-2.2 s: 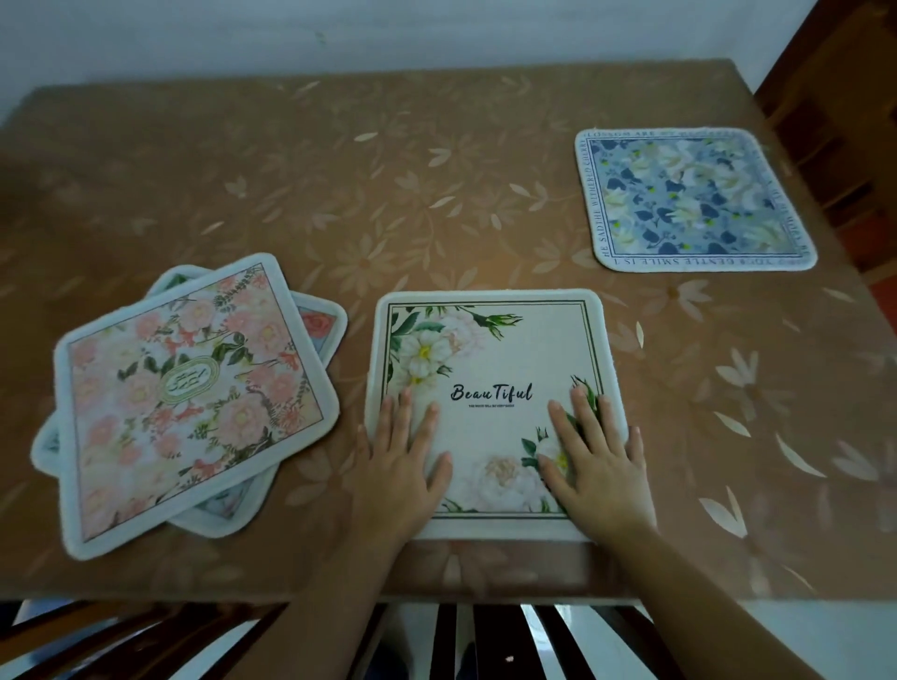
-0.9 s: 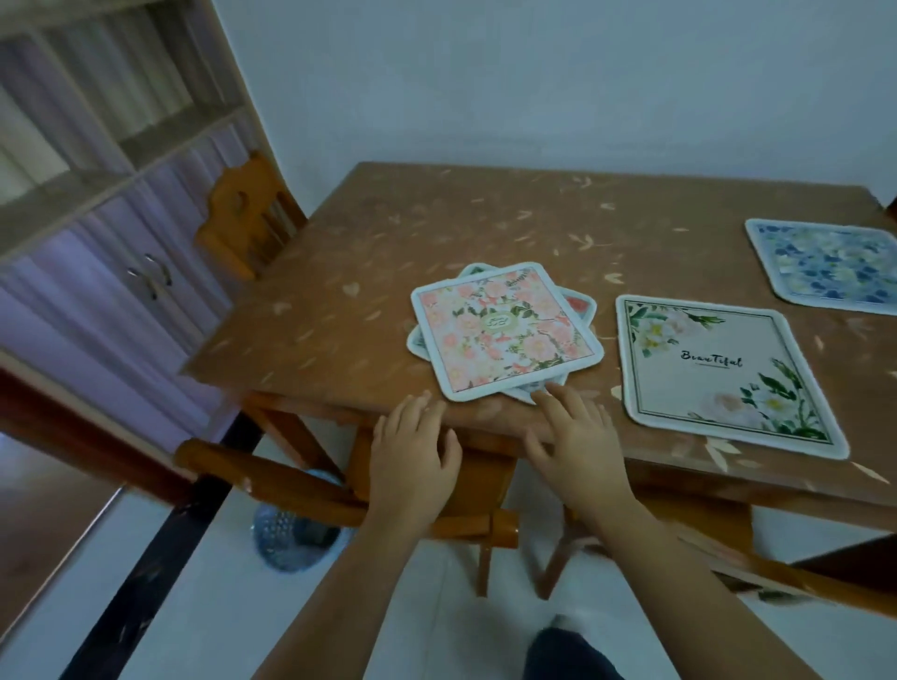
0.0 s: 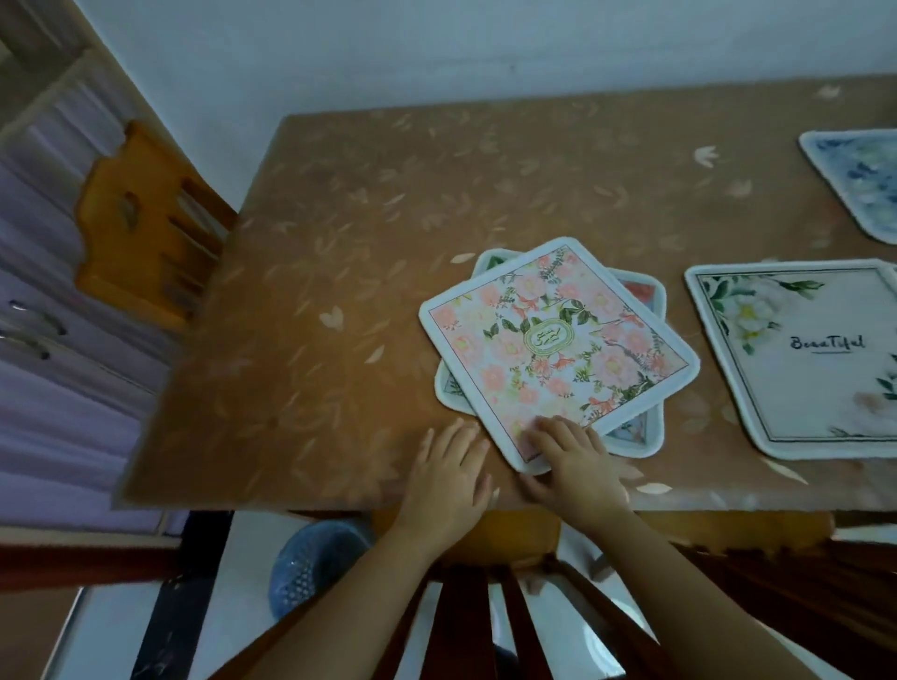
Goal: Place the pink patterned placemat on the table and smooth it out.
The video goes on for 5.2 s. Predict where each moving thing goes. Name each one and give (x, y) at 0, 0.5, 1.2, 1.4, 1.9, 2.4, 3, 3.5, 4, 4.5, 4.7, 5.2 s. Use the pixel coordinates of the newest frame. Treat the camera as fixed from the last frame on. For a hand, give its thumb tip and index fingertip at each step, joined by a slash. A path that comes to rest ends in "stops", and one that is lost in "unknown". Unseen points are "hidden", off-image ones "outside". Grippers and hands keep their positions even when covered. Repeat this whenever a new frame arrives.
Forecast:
pink floral placemat: (549, 338) (549, 338) (488, 374) (419, 397) (269, 438) (262, 402) (274, 320) (276, 277) (285, 235) (310, 213) (316, 208) (324, 216)
left hand: (485, 475)/(481, 441) (505, 459)/(510, 447) (384, 439)/(391, 432) (298, 463)/(305, 453) (124, 518)/(128, 510) (130, 412)/(135, 406) (191, 289)/(199, 286) (220, 242)/(220, 242) (243, 203)/(241, 203) (264, 189)/(265, 187) (266, 187)/(267, 186) (293, 225)/(312, 207)
right hand: (525, 481)/(534, 437) (522, 470)/(528, 457) (473, 466)/(471, 454) (402, 484)/(400, 474) (222, 519)/(221, 512) (191, 439)/(188, 437) (209, 314)/(209, 313) (224, 278)/(228, 277) (230, 257)/(237, 255) (248, 227)/(254, 228) (252, 224)/(257, 226) (258, 227)/(295, 217)

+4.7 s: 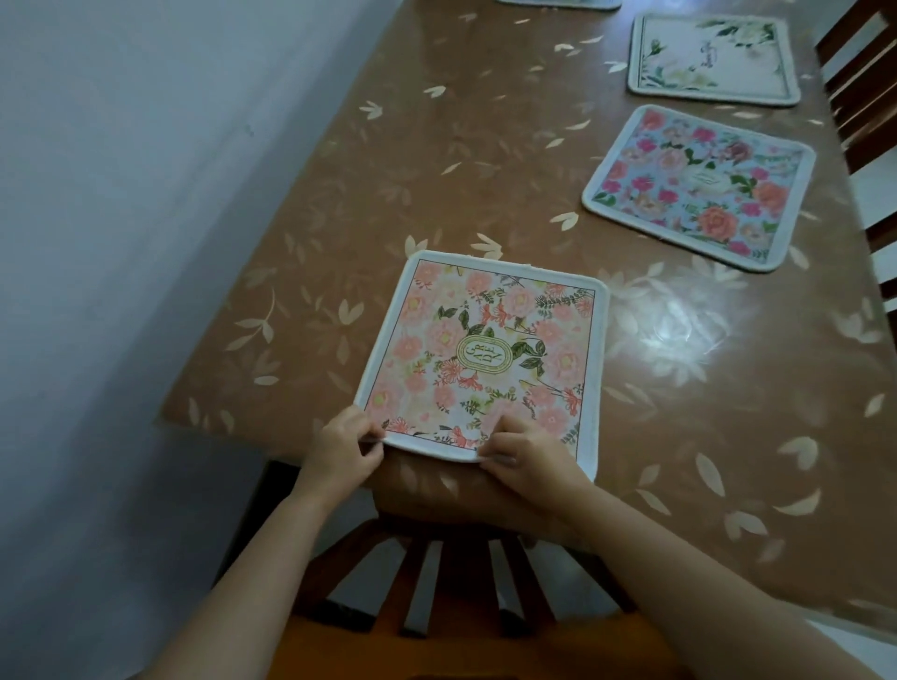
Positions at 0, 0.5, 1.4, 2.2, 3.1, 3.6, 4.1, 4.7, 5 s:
pink floral placemat: (485, 353) (485, 353) (484, 353) (484, 353) (480, 353) (475, 352) (414, 335) (391, 346) (380, 347)
left hand: (376, 444)/(382, 439) (465, 412)/(462, 367) (445, 355)/(436, 315) (470, 464)/(475, 401) (457, 466)/(450, 464) (451, 446)/(454, 441) (327, 392)/(333, 382) (306, 437)/(308, 433) (280, 443)/(290, 431)
right hand: (481, 457)/(482, 452) (479, 452)/(471, 396) (506, 326)/(511, 283) (495, 450)/(529, 391) (502, 481)/(513, 471) (495, 457)/(508, 453) (412, 428)/(411, 421) (386, 438)/(384, 433) (397, 432)/(396, 429)

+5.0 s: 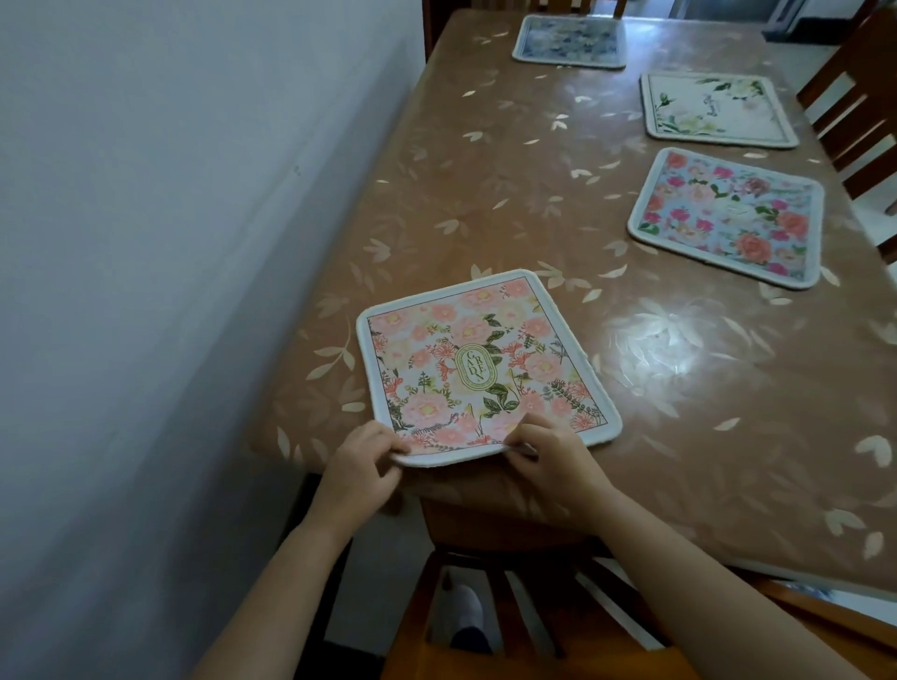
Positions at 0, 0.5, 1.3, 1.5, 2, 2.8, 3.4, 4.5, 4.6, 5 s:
pink floral placemat: (476, 367) (472, 368) (568, 369) (564, 374) (556, 379) (557, 381) (556, 374) stops
left hand: (396, 465)/(408, 452) (405, 466)/(411, 459) (454, 448)/(467, 445) (454, 458)/(468, 456) (456, 473)/(459, 467) (466, 479)/(462, 474) (465, 469)/(461, 462) (472, 469)/(467, 468) (473, 470)/(468, 467) (464, 469)/(462, 464)
right hand: (509, 448)/(509, 446) (574, 445)/(570, 437) (642, 479)/(640, 477) (645, 486)/(643, 481) (627, 496)/(633, 491) (617, 501)/(627, 500) (616, 493)/(624, 492) (629, 487)/(632, 486) (628, 488)/(630, 486) (627, 498)/(628, 496)

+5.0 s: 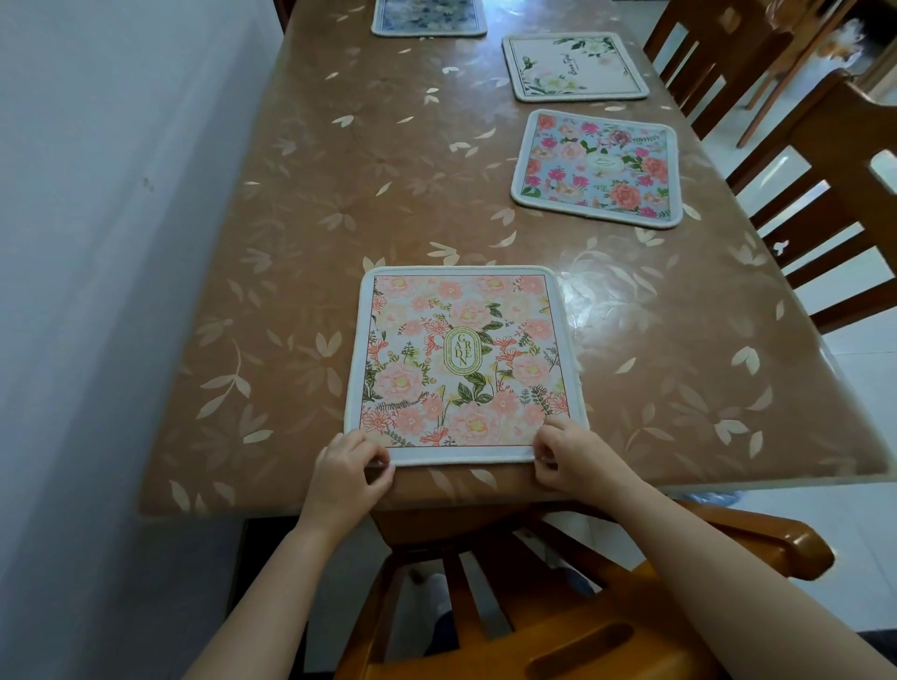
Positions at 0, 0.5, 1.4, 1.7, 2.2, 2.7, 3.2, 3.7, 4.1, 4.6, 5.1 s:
left hand: (387, 472)/(383, 468) (393, 471)/(388, 468) (442, 427)/(428, 380) (449, 386)/(436, 343) (443, 312)/(434, 280) (429, 340)/(413, 305) (435, 402)/(415, 375) (430, 420)/(413, 387) (432, 419)/(409, 389) (444, 465)/(428, 417) (435, 471)/(427, 433)
right hand: (549, 459)/(548, 457) (549, 455)/(550, 452) (482, 441)/(498, 375) (468, 410)/(481, 342) (461, 312)/(476, 266) (490, 343)/(504, 298) (503, 409)/(510, 368) (504, 405)/(508, 370) (503, 403)/(508, 370) (488, 462)/(487, 379) (493, 460)/(489, 409)

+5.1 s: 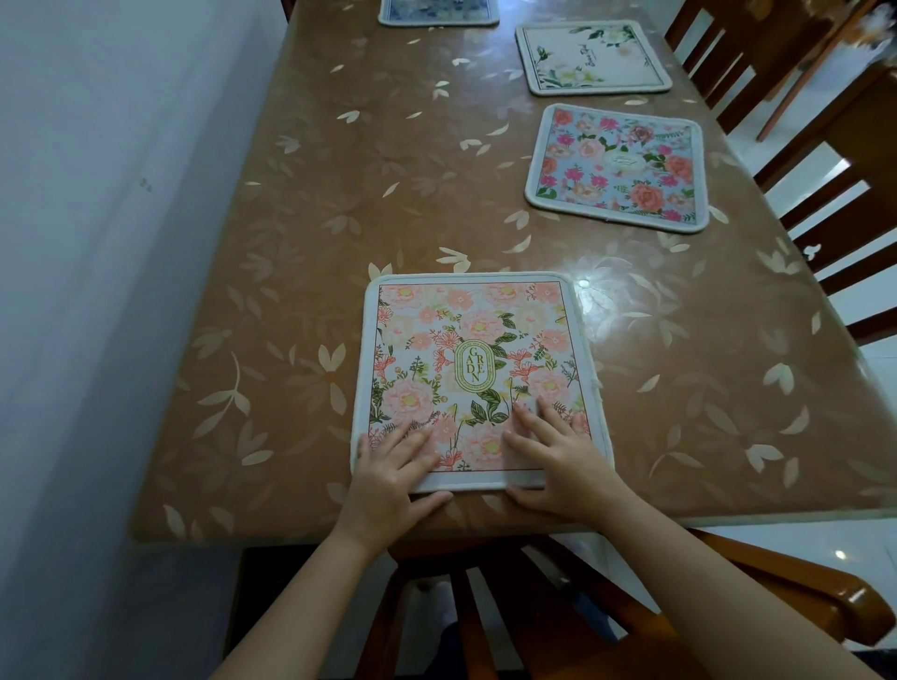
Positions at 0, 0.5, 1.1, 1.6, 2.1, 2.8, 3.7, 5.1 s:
left hand: (444, 497)/(437, 456) (419, 495)/(437, 461) (417, 486)/(425, 464) (418, 492)/(424, 468) (417, 488)/(427, 472) (416, 485)/(422, 469) (439, 503)/(429, 443) (431, 490)/(433, 478)
right hand: (506, 487)/(502, 429) (513, 489)/(514, 446) (533, 484)/(523, 429) (536, 479)/(525, 432) (545, 475)/(540, 470) (550, 481)/(548, 478) (531, 479)/(533, 463) (561, 477)/(561, 474)

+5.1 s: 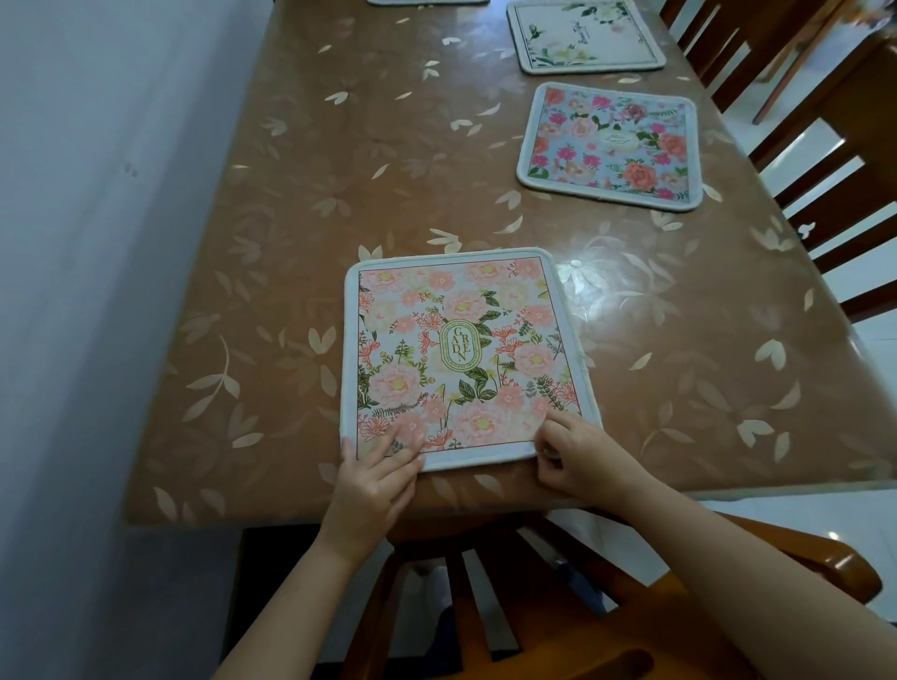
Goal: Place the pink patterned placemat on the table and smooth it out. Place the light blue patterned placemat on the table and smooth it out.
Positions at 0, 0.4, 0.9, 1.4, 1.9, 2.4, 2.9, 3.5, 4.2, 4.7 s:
left hand: (422, 468)/(424, 457) (422, 464)/(422, 458) (476, 429)/(466, 375) (429, 398)/(407, 354) (507, 413)/(487, 366) (833, 368)/(798, 311) outside outside outside outside
right hand: (552, 454)/(552, 451) (547, 465)/(548, 460) (480, 447)/(478, 384) (508, 393)/(516, 342) (549, 403)/(555, 352) (893, 367)/(886, 307) outside outside outside outside

